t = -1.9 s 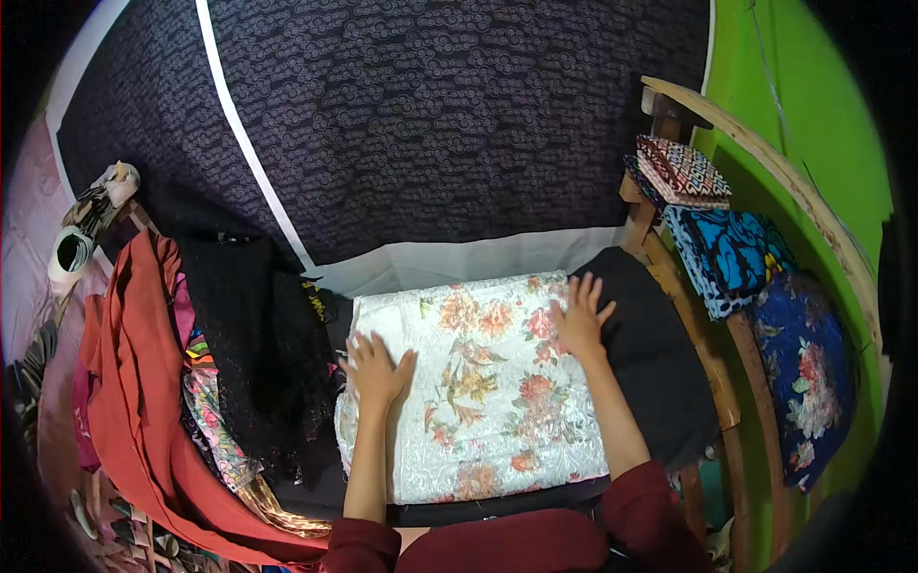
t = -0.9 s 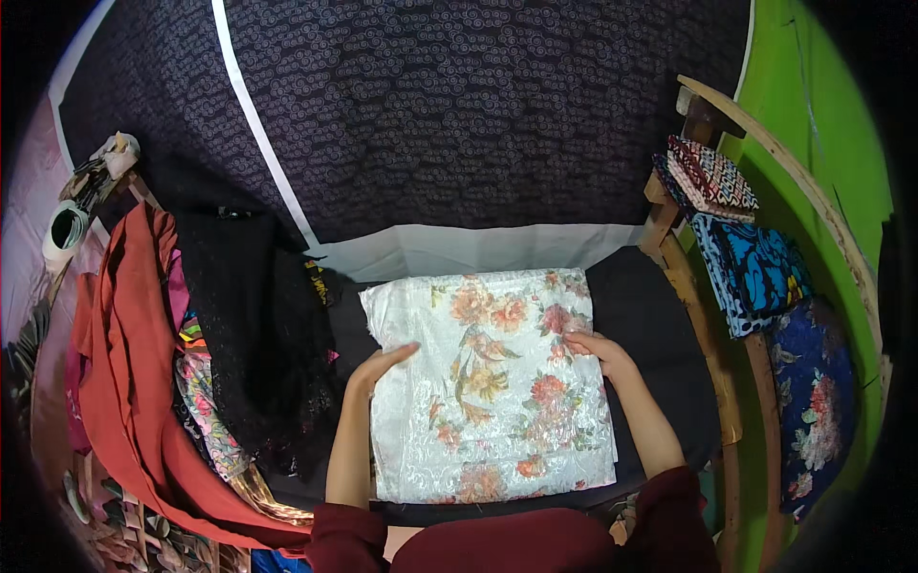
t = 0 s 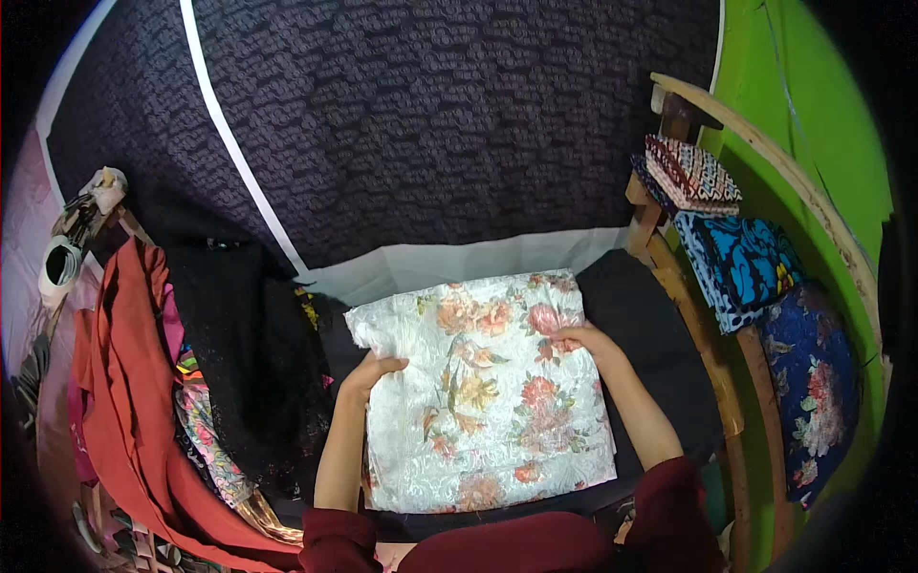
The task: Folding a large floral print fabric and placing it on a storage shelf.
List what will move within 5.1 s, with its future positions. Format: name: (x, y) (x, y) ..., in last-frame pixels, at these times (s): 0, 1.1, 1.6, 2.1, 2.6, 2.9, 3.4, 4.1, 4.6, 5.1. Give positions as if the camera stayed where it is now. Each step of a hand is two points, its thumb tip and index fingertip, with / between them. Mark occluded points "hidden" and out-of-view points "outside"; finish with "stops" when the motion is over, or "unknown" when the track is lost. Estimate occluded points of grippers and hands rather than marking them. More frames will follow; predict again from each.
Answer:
white floral print fabric: (485, 391) (483, 428) (471, 419) (452, 406) (460, 418) (459, 415) (475, 405) (478, 402) (517, 358) (595, 304)
left hand: (402, 362)/(399, 342) (405, 454)/(421, 446) (395, 455)/(381, 435) (368, 418)/(361, 431) (388, 437)/(347, 409) unknown
right hand: (549, 332)/(545, 327) (586, 440)/(567, 419) (573, 400)/(570, 402) (593, 374)/(596, 380) (561, 378)/(576, 345) (524, 406)/(525, 376) (556, 459)/(569, 446) (502, 437)/(535, 420) (560, 373)/(582, 335) (624, 349)/(622, 310)

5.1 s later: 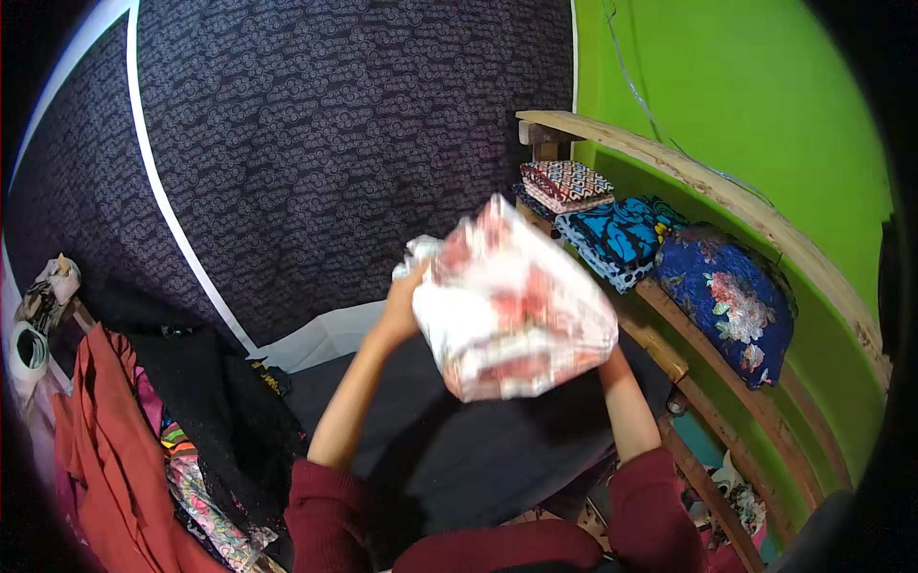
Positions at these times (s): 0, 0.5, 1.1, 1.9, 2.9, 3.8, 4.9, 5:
white floral print fabric: (509, 304) (487, 435) (504, 439) (472, 445) (477, 451) (470, 443) stops
left hand: (456, 303)/(455, 270) (463, 467)/(454, 451) (471, 487)/(472, 472) (430, 475)/(424, 485) (399, 412)/(397, 434) (390, 409)/(383, 421) (406, 449)/(410, 459) (407, 436)/(412, 449)
right hand: (546, 333)/(536, 305) (547, 457)/(519, 428) (553, 446)/(548, 426) (495, 409)/(524, 406) (482, 374)/(474, 373) (464, 431)/(445, 410) (511, 397)/(514, 395) (506, 397)/(502, 403)

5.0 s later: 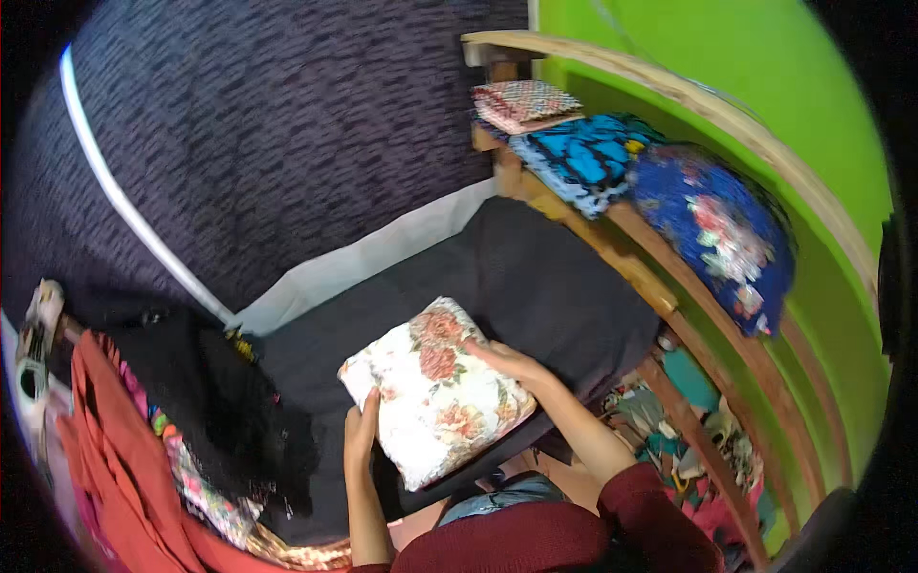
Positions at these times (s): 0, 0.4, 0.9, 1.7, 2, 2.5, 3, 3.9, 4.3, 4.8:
white floral print fabric: (435, 391) (445, 393) (613, 318) (700, 226) (713, 216) (723, 193) stops
left hand: (370, 394)/(381, 406) (382, 373)/(404, 368) (547, 223)/(584, 244) (656, 119)/(669, 140) (668, 129)/(666, 149) (662, 107)/(661, 140) (659, 118)/(664, 139) (684, 175)/(668, 137) (662, 151)/(652, 135) (645, 137)/(644, 152)
right hand: (466, 344)/(468, 348) (485, 360)/(489, 348) (705, 302)/(700, 279) (771, 205)/(765, 199) (777, 210)/(773, 203) (767, 201)/(768, 194) (770, 203)/(776, 196) (741, 250)/(777, 217) (745, 250)/(780, 225) (756, 254)/(766, 255)

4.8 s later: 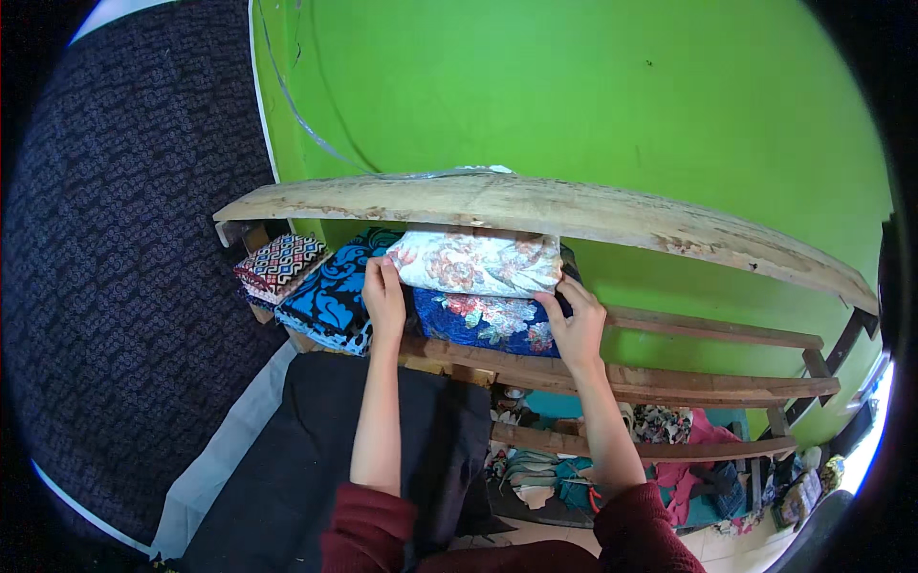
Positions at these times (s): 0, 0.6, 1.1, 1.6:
white floral print fabric: (476, 261) (482, 264) (492, 271) (492, 270)
left hand: (386, 256)/(393, 268) (430, 254)/(425, 244) (488, 242)/(454, 207) (468, 230)/(447, 214)
right hand: (539, 295)/(552, 286) (552, 263)/(545, 250) (494, 232)/(494, 201) (526, 234)/(530, 220)

